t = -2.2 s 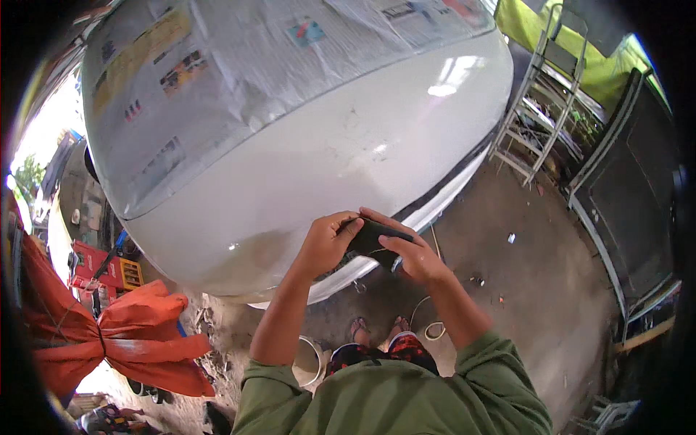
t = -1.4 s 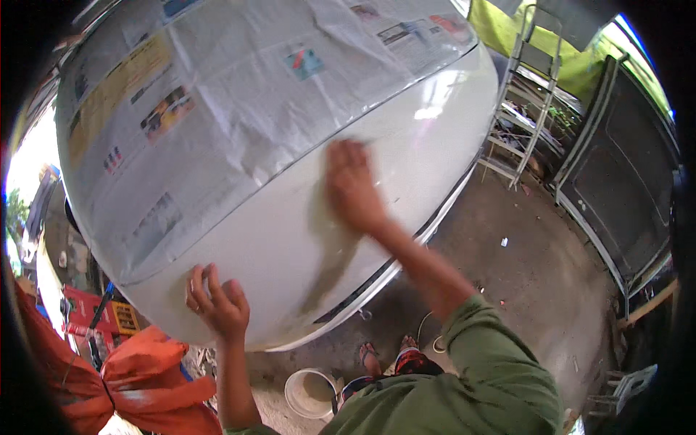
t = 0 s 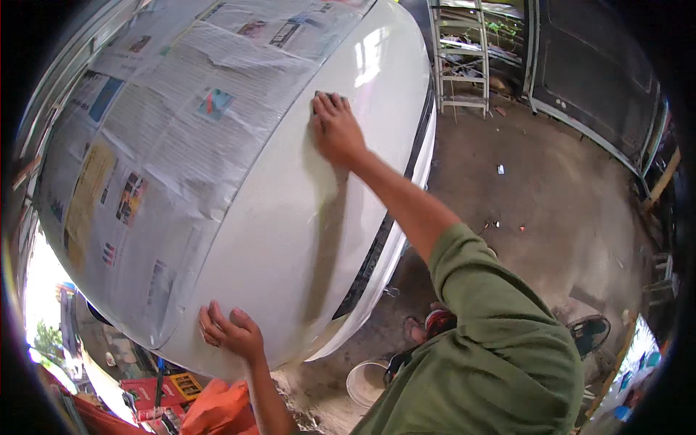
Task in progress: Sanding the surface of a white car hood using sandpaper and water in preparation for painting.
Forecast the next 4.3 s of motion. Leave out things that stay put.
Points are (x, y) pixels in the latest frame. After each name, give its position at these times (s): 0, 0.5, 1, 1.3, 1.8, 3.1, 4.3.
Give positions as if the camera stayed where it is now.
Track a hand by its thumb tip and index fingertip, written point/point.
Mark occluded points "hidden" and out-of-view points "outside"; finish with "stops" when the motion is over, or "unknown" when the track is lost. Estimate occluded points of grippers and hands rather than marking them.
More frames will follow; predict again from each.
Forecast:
black sandpaper pad: (328, 107) (284, 169) (267, 244) (299, 216) (281, 252) (247, 325) (215, 301)
left hand: (229, 313)/(209, 306) (224, 311)/(205, 304) (354, 428)/(345, 430) (434, 415)/(429, 413) (443, 430)/(438, 429) outside (413, 432)/(405, 431)
right hand: (303, 137)/(300, 111) (280, 205)/(271, 172) (299, 274)/(265, 262) (328, 243)/(291, 246) (311, 275)/(278, 280) (271, 329)/(248, 337) (228, 313)/(197, 310)

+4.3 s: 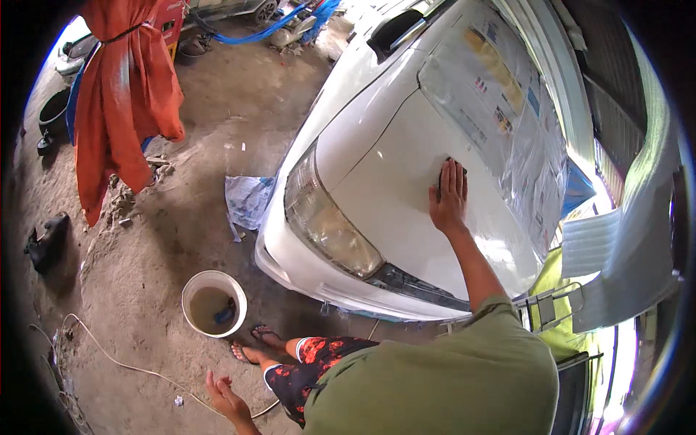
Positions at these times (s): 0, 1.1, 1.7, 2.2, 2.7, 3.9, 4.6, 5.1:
black sandpaper pad: (451, 175) (333, 297) (308, 294) (192, 315) (207, 306) hidden (416, 256) (414, 253)
left hand: (217, 380)/(208, 368) (313, 318)/(299, 299) (304, 297)/(306, 282) (202, 310)/(200, 310) (202, 303)/(201, 299) (422, 188)/(399, 172) (426, 243)/(404, 237) (414, 245)/(399, 236)
right hand: (427, 177)/(440, 153) (350, 305)/(339, 290) (362, 253)/(361, 239) (347, 213)/(350, 194) (355, 203)/(356, 180) (435, 166)/(436, 146) stops

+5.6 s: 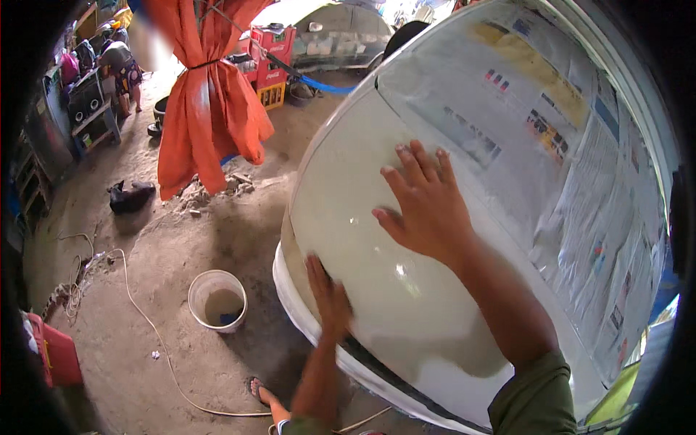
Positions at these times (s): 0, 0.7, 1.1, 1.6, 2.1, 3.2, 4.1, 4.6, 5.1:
black sandpaper pad: (327, 286) (355, 297) (357, 287) (393, 336) (400, 334) (405, 361) (378, 323) (336, 269) (316, 236)
left hand: (344, 279)/(318, 258) (357, 281)/(331, 261) (370, 278)/(338, 259) (409, 320)/(375, 300) (421, 332)/(386, 312) (427, 357)/(393, 342) (395, 313)/(357, 299) (364, 275)/(329, 264) (342, 240)/(312, 236)
right hand: (387, 208)/(392, 169) (406, 195)/(406, 161) (407, 195)/(405, 161) (410, 188)/(408, 154) (398, 180)/(399, 147) (404, 167)/(406, 130) (401, 169)/(403, 131) (393, 173)/(397, 134) (398, 180)/(397, 143)

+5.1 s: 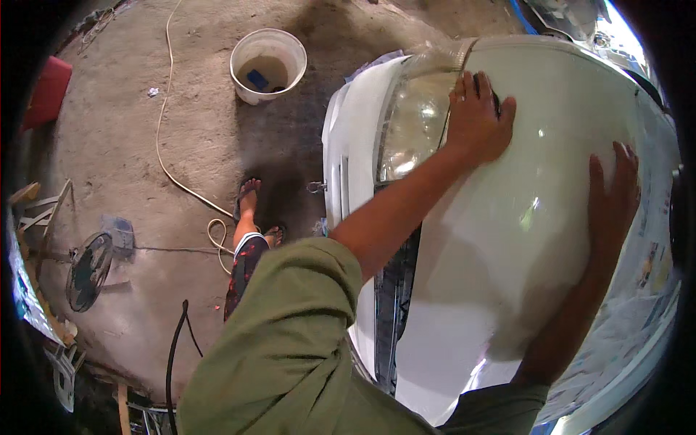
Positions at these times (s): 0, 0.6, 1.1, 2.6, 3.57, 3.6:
black sandpaper pad: (484, 100) (489, 188) (481, 234) (500, 194) hidden hidden
left hand: (506, 130)/(476, 94) (511, 196)/(494, 140) (499, 241)/(492, 183) (513, 212)/(520, 156) unknown
right hand: (597, 162)/(617, 145) (591, 172)/(614, 153) (589, 170)/(611, 154) (604, 169)/(611, 156) (594, 159)/(599, 153) (590, 159)/(596, 154)

